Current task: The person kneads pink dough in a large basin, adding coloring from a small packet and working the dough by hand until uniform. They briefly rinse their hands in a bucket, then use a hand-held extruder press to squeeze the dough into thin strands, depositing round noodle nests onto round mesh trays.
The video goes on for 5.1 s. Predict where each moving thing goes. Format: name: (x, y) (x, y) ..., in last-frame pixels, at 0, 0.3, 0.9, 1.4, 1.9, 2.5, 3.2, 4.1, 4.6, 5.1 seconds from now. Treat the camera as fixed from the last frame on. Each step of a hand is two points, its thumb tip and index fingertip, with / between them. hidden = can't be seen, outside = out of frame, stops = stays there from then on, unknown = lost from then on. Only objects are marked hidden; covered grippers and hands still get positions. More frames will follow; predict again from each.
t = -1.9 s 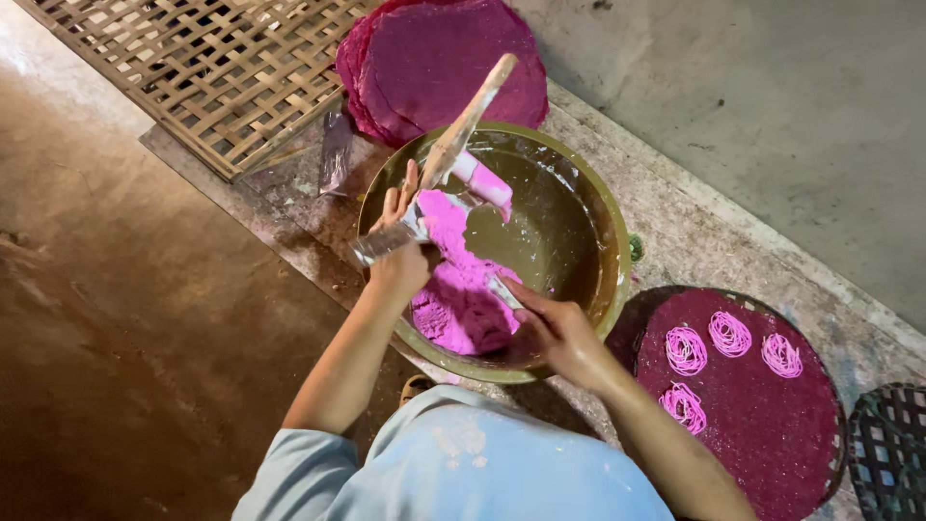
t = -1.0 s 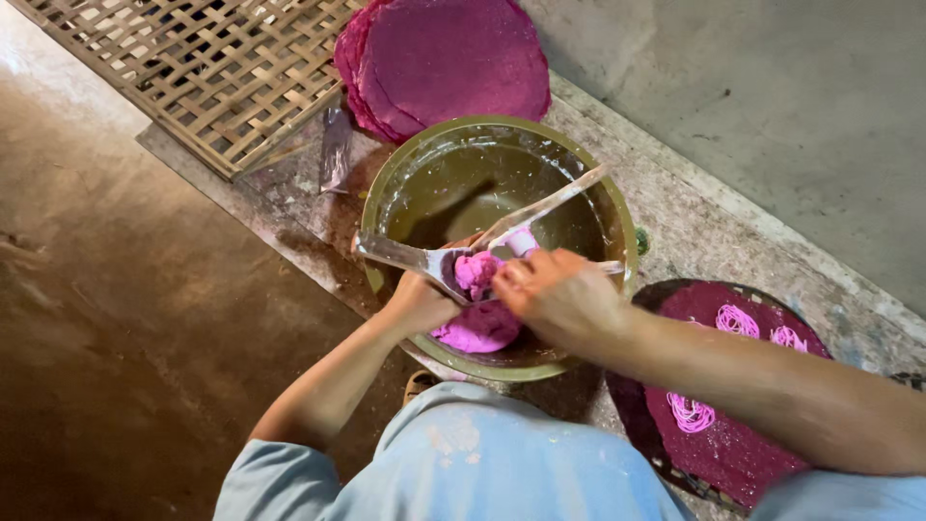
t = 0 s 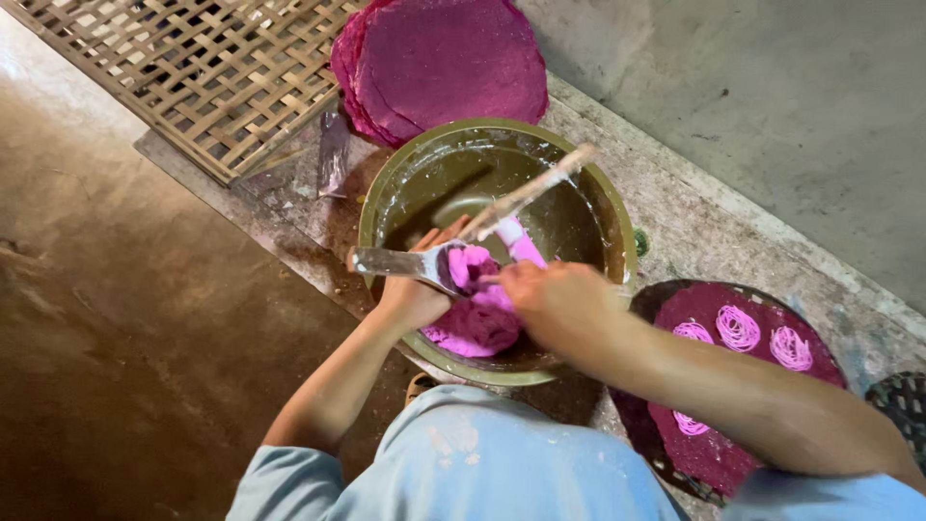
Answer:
wooden hand extruder press: (460, 258) (433, 213) (401, 175) (611, 304) (684, 452) (840, 446) (774, 389) (783, 383) (775, 373) (819, 434)
dough-smeared knife: (499, 279) (474, 216) (488, 292) (449, 313) stops
left hand: (459, 270)/(465, 226) (451, 228)/(430, 176) (421, 208)/(401, 168) (538, 366)/(567, 340) (660, 472)/(675, 446) (779, 409)/(874, 361) (715, 283)/(741, 275) (722, 264)/(768, 283) (688, 358)/(697, 335) (773, 290)/(827, 310)
right hand: (534, 294)/(521, 277) (520, 279)/(500, 226) (505, 311)/(490, 279) (704, 285)/(675, 201) outside/(794, 492) outside/(790, 503) (830, 458)/(776, 491) (839, 446)/(796, 477) (827, 446)/(787, 450) (876, 501)/(799, 513)

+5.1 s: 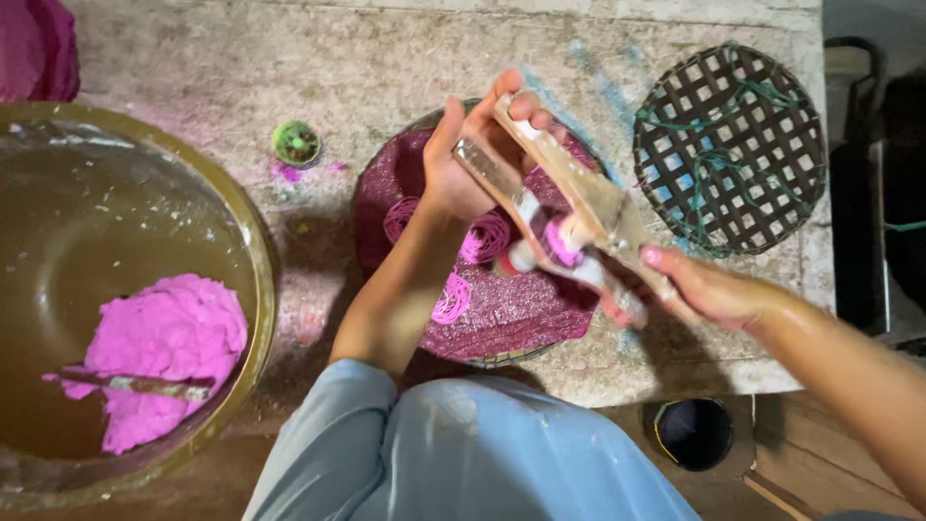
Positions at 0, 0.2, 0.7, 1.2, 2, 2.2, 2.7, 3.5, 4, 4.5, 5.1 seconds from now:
wooden hand extruder press: (572, 220) (579, 171) (567, 162) (585, 160) (568, 278) (548, 272) (527, 261) (540, 241) (551, 271) (563, 237) (574, 209)
left hand: (443, 99)/(512, 80) (470, 69)/(493, 69) (467, 62)/(484, 62) (495, 59)/(539, 72) (433, 153)/(499, 160) (411, 159)/(451, 192) (395, 164)/(431, 193) (476, 213)/(498, 211) (432, 173)/(487, 170) (454, 140)/(479, 171) (465, 116)/(500, 142)
right hand: (646, 244)/(604, 285) (643, 207)/(627, 257) (628, 196)/(626, 242) (645, 193)/(636, 231) (644, 292)/(608, 334) (605, 295)/(601, 335) (586, 293)/(594, 319) (594, 282)/(584, 284) (622, 287)/(603, 326) (612, 263)/(617, 287) (629, 242)/(631, 256)

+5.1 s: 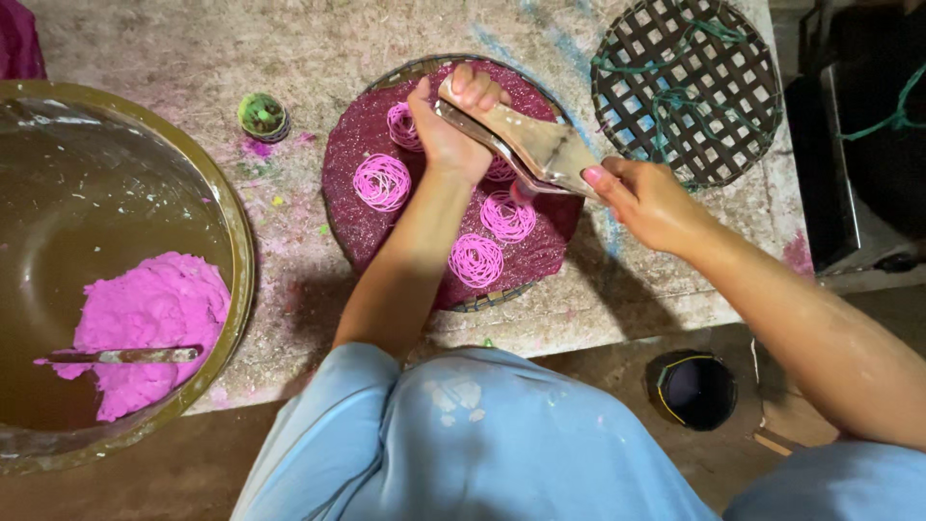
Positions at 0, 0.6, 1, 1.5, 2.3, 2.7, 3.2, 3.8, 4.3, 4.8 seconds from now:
wooden hand extruder press: (538, 151) (555, 129) (408, 251) (198, 495) (4, 286) outside outside (124, 269) (132, 257) (113, 265)
dough-smeared knife: (123, 356) (123, 356) (123, 356) (123, 356) (123, 356) (103, 280) (137, 334) outside outside outside
left hand: (423, 72)/(458, 91) (498, 180)/(487, 131) (437, 244)/(446, 181) (212, 485)/(219, 462) (84, 315)/(65, 291) (53, 298)/outside (47, 289)/outside (166, 279)/(97, 241) (176, 266)/(126, 230) (148, 277)/(70, 236)
right hand: (594, 175)/(601, 194) (605, 168)/(612, 193) (512, 286)/(518, 215) (312, 435)/(325, 392) (178, 243)/(176, 218) (203, 247)/(202, 239) (231, 277)/(224, 271) (137, 272)/(116, 266) (177, 247)/(151, 244) (113, 283)/(105, 267)

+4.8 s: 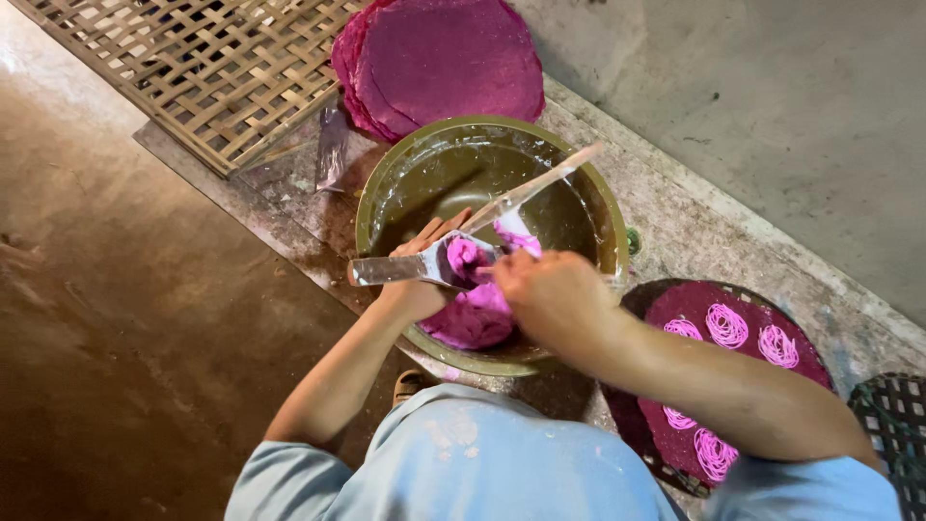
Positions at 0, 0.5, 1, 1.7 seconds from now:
wooden hand extruder press: (460, 249) (421, 198) (427, 199) (452, 243)
dough-smeared knife: (492, 269) (490, 290) (516, 282) (489, 261)
left hand: (465, 271)/(465, 219) (446, 229)/(417, 179) (441, 206)/(403, 156) (451, 266)/(452, 216)
right hand: (526, 279)/(525, 266) (509, 304)/(493, 264) (528, 292)/(515, 271) (520, 272)/(519, 259)

